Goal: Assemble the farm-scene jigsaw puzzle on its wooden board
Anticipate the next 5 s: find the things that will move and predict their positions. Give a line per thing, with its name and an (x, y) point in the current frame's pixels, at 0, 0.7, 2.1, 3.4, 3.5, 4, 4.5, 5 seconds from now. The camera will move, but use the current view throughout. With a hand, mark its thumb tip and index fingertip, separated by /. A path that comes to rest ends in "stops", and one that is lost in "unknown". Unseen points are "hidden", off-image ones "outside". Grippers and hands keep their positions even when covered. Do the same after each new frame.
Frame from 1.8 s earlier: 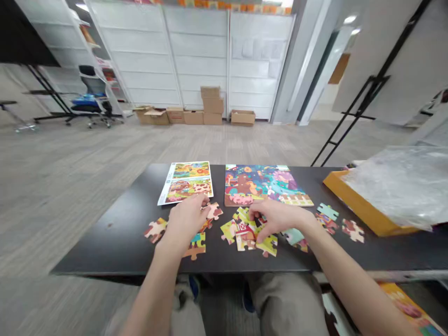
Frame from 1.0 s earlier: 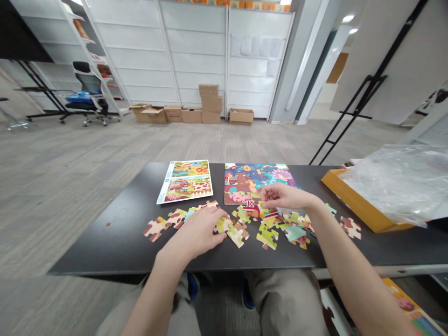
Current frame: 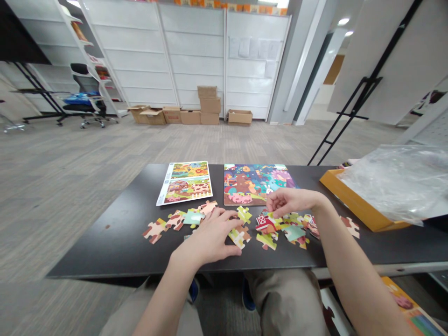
red barn puzzle piece with white X window: (265, 223) (243, 234) stops
green puzzle piece with white fence: (239, 236) (241, 240) (242, 214) (274, 197) stops
left hand: (240, 254)/(245, 226) (241, 253)/(241, 231) (236, 212)/(226, 209) (238, 215)/(237, 209) stops
right hand: (274, 220)/(272, 215) (285, 212)/(285, 209) (254, 211)/(250, 207) (273, 194)/(276, 194) (273, 194)/(276, 194) (278, 194)/(281, 193) (274, 197)/(275, 196) (274, 194)/(275, 195)

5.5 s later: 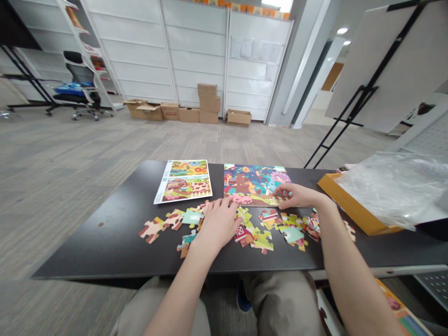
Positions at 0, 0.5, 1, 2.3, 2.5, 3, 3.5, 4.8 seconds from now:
left hand: (239, 217)/(239, 208) (240, 217)/(239, 208) (239, 217)/(238, 207) (268, 207)/(275, 203) (267, 208)/(275, 204) (243, 200)/(241, 195) (231, 207)/(228, 201) (230, 214)/(230, 211)
right hand: (279, 208)/(275, 197) (280, 208)/(275, 197) (280, 208)/(274, 197) (285, 207)/(276, 196) (284, 207)/(276, 197) (294, 190)/(299, 192) (295, 201)/(302, 196) (285, 179)/(290, 183)

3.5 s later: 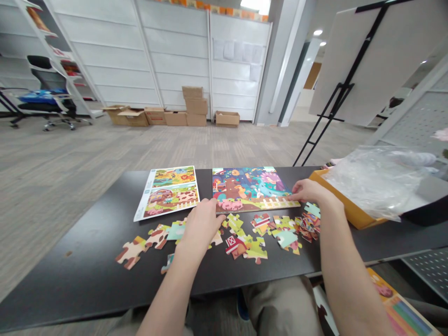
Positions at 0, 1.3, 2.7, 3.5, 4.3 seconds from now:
cream puzzle piece with brown cow spots: hidden hidden (197, 221) (202, 218) (211, 234)
left hand: (221, 216)/(218, 209) (220, 225)/(220, 220) (191, 221)/(190, 216) (200, 224)/(203, 207) (211, 243)/(212, 229)
right hand: (287, 201)/(294, 195) (275, 180)/(280, 184) (259, 184)/(267, 190) (259, 184)/(266, 190) (257, 186)/(263, 192)

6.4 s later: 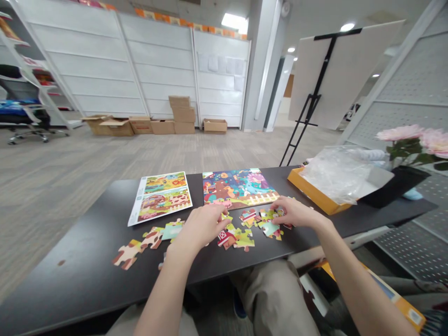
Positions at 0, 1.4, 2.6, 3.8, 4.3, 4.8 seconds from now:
green foliage puzzle piece: hidden (222, 215) (216, 205) (229, 223) (225, 212) (222, 203)
left hand: (228, 219)/(226, 217) (224, 226)/(224, 207) (212, 213)/(212, 199) (225, 235)/(224, 220) (223, 225)/(222, 211) (217, 212)/(217, 199)
right hand: (273, 222)/(272, 212) (223, 209)/(225, 208) (221, 200)/(226, 200) (232, 215)/(240, 219) (233, 215)/(238, 215) (227, 204)/(234, 202)

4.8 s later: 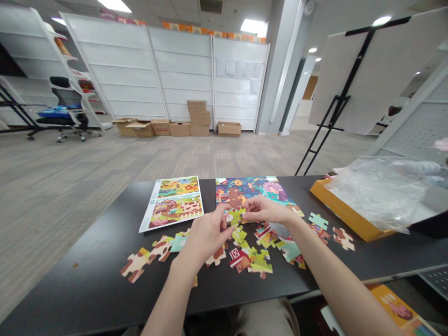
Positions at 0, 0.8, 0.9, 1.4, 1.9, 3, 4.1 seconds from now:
green foliage puzzle piece: (236, 217) (277, 183) stops
left hand: (230, 227)/(230, 211) (225, 219)/(228, 203) (224, 219)/(226, 202) (225, 219)/(226, 205) (225, 220)/(226, 207) (230, 221)/(231, 210) (219, 222)/(222, 216)
right hand: (242, 219)/(249, 216) (277, 177)/(279, 178) (275, 179)/(278, 180) (277, 183)/(279, 183) (274, 186)/(274, 182) (281, 189)/(272, 183) (279, 188)/(273, 180)

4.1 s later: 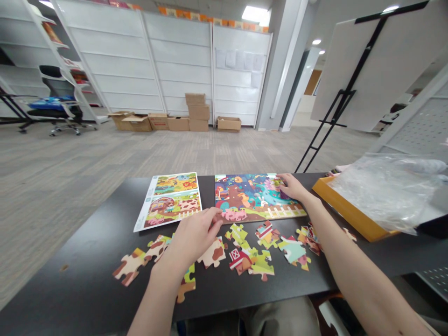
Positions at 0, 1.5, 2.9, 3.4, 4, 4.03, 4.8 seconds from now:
red barn puzzle piece with white stripe: (265, 233) (264, 230) (232, 211) (230, 209) (229, 211) (229, 211) (224, 208)
left hand: (218, 221)/(222, 215) (224, 224)/(228, 219) (224, 214)/(225, 224) (220, 212)/(223, 218) (219, 215)/(222, 221) (219, 215)/(222, 222) (215, 214)/(218, 221)
right hand: (280, 185)/(275, 177) (270, 240)/(263, 228) (242, 209)/(239, 202) (238, 211)/(236, 201) (238, 206)/(238, 201) (237, 206)/(238, 201) (232, 220)/(227, 206)

